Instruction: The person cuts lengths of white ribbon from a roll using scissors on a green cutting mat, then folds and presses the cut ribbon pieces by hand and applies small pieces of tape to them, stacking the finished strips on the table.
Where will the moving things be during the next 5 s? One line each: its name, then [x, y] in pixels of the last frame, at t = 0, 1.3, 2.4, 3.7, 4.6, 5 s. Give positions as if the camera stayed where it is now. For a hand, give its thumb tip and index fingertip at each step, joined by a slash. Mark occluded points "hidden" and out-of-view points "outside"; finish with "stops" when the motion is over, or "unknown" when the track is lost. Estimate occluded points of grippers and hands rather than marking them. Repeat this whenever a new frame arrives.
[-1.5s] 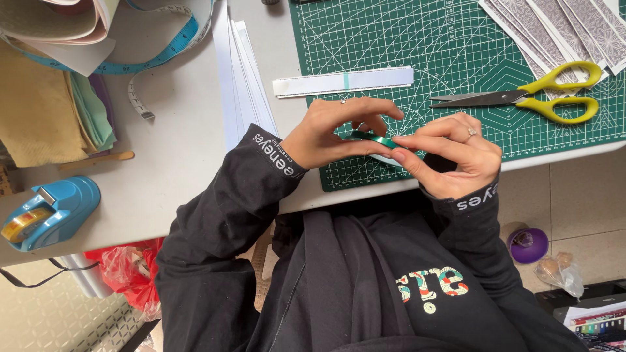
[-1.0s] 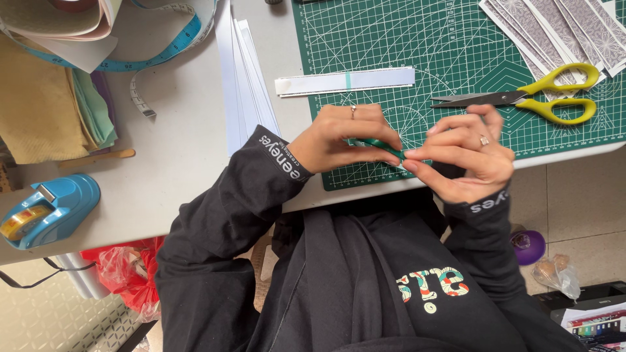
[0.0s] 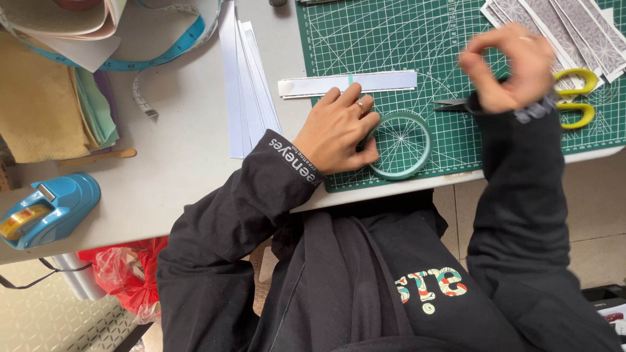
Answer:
green tape roll: [398, 145] [407, 165] stops
white ribbon strip bundle with green tape bands: [348, 83] [378, 99] [374, 107] stops
left hand: [371, 144]/[362, 127] [389, 111]/[416, 92] [386, 120]/[412, 101] [387, 122]/[414, 101] [382, 125]/[409, 107] [386, 119]/[407, 100]
right hand: [467, 59]/[475, 61] [431, 86]/[439, 80] [440, 80]/[451, 60] [439, 104]/[451, 88] [437, 95]/[455, 84] [556, 112]/[569, 91]

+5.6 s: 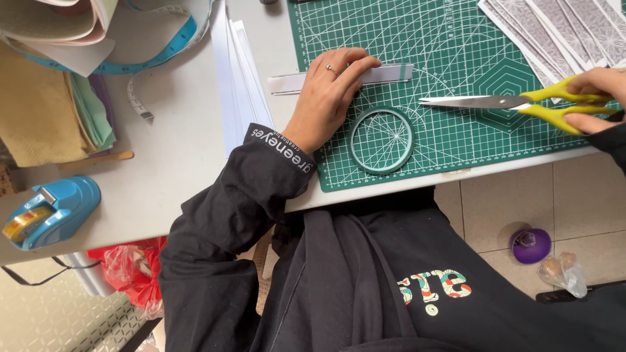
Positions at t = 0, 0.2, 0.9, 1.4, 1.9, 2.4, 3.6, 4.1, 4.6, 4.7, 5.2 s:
green tape roll: [381, 141] [381, 141] [381, 141] [381, 141] [381, 141] [379, 135] [338, 134] [334, 136] stops
white ribbon strip bundle with green tape bands: [341, 78] [341, 80] [338, 82] [343, 78] [355, 70] [376, 60] [382, 60] [391, 59] stops
yellow-handled scissors: [518, 102] [507, 98] [481, 85] [501, 99] [512, 92] stops
left hand: [358, 83]/[374, 60] [357, 82]/[375, 61] [352, 85]/[372, 64] [357, 84]/[378, 61] [371, 77]/[395, 47] [369, 111]/[373, 92] [308, 123]/[315, 92] [314, 122]/[302, 95] [318, 90]/[314, 58] [319, 84]/[316, 60] [316, 76]/[316, 67]
right hand: [556, 114]/[560, 81] [544, 120]/[545, 82] [514, 99]/[517, 69] [530, 113]/[538, 80] [452, 76]/[463, 54] [448, 53]/[464, 45] [359, 72]/[359, 68] [341, 59]/[343, 56] [345, 53]/[345, 52] [344, 53]/[346, 50] [340, 57]/[341, 54]

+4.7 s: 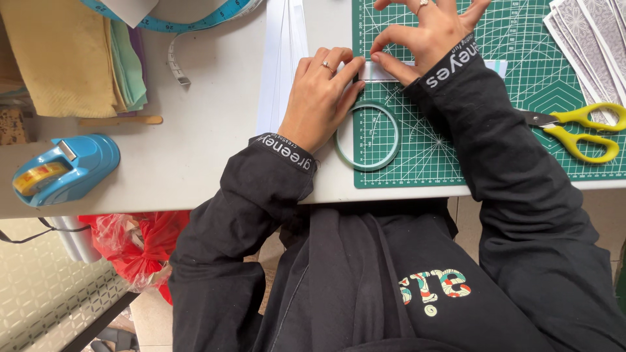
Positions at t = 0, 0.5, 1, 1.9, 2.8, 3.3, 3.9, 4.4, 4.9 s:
yellow-handled scissors: [548, 121] [548, 121] [548, 121] [548, 121] [548, 121] [548, 121] [548, 121] [541, 116] [531, 113]
left hand: [360, 85]/[362, 61] [358, 77]/[359, 68] [359, 78]/[359, 69] [356, 81]/[354, 72] [353, 85]/[352, 76] [350, 86]/[352, 76] [350, 85]/[351, 76] [353, 79]/[367, 55] [355, 63]/[356, 59]
right hand: [386, 58]/[388, 55] [380, 60]/[381, 58] [380, 60]/[382, 55] [376, 60]/[376, 45] [381, 75]/[384, 63] [379, 74]/[382, 68] [379, 75]/[382, 65] [571, 111]/[580, 88] [564, 134]/[579, 113]

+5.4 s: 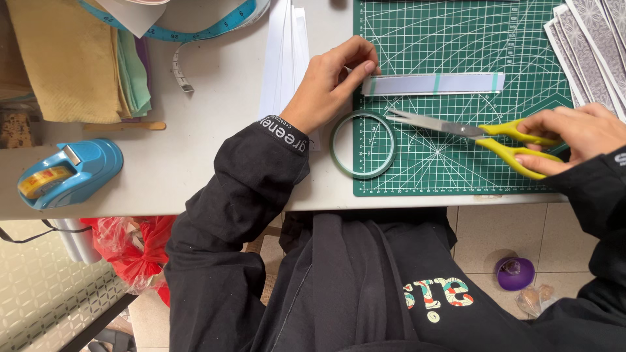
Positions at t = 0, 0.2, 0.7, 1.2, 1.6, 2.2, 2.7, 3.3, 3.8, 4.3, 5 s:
white ribbon strip bundle with green tape bands: [434, 83] [435, 83] [436, 82] [435, 78] [430, 69] [434, 66] [435, 69] [440, 63] [437, 66] [433, 67] [427, 68]
yellow-handled scissors: [476, 132] [469, 124] [451, 113] [474, 121] [503, 129] stops
left hand: [373, 64]/[374, 65] [378, 84]/[376, 69] [377, 81]/[384, 52] [375, 73]/[382, 39] [366, 60]/[361, 51] [374, 65]/[364, 39] [382, 78]/[371, 42] [385, 86]/[387, 77] [381, 80]/[382, 70] [378, 80]/[382, 68] [373, 77]/[379, 63]
right hand: [515, 162]/[521, 130] [504, 154]/[509, 123] [491, 142]/[496, 115] [514, 148]/[519, 118] [539, 145]/[547, 130] [386, 70]/[389, 52] [393, 71]/[398, 68] [396, 64]/[407, 66] [393, 67]/[405, 69] [389, 72]/[400, 69] [386, 72]/[394, 66]

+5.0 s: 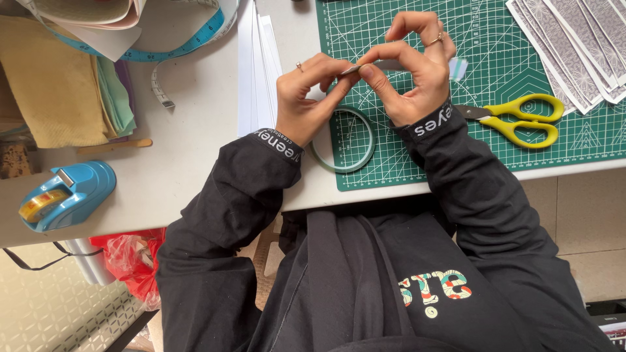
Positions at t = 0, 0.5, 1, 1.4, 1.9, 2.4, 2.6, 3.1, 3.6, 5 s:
white ribbon strip bundle with green tape bands: [401, 65] [393, 60] [392, 61] [392, 63] [391, 65] [393, 66] [367, 53] [387, 45] [396, 67] [377, 79]
left hand: [351, 78]/[354, 65] [348, 85]/[354, 68] [349, 87]/[351, 73] [348, 89]/[349, 81] [347, 89]/[350, 80] [339, 80]/[334, 70] [309, 48]/[304, 35] [317, 56]/[303, 33] [333, 70]/[326, 50] [417, 86]/[418, 74]
right hand: [362, 72]/[370, 66] [377, 62]/[379, 64] [371, 80]/[365, 84] [368, 82]/[357, 85] [371, 83]/[362, 83] [383, 72]/[374, 67] [379, 64]/[386, 46] [461, 43]/[492, 24] [472, 72]/[482, 61] [447, 80]/[450, 75]

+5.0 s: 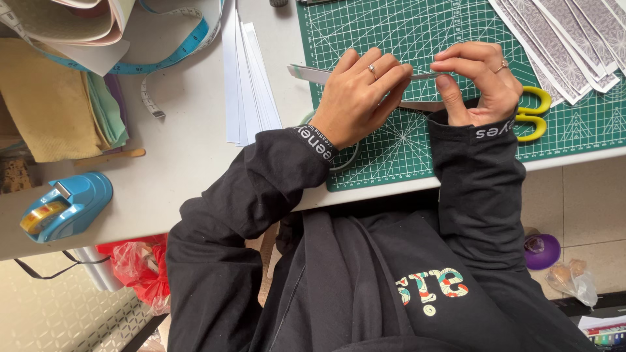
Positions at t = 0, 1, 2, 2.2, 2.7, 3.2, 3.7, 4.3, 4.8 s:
white ribbon strip bundle with green tape bands: [366, 78] [361, 88] [361, 84] [357, 80] [353, 77] [358, 81] [356, 78] [381, 65] [371, 73]
left hand: [406, 83]/[406, 70] [409, 89]/[403, 82] [405, 81]/[403, 74] [398, 75]/[397, 69] [392, 64]/[393, 54] [401, 84]/[404, 72] [398, 78]/[399, 68] [377, 67]/[373, 60] [393, 78]/[399, 56]
right hand: [435, 75]/[438, 70] [426, 91]/[444, 75] [418, 79]/[438, 63] [409, 84]/[431, 70] [406, 87]/[424, 81] [405, 84]/[420, 73] [412, 84]/[419, 69] [459, 44]/[462, 45] [438, 57]/[441, 56]

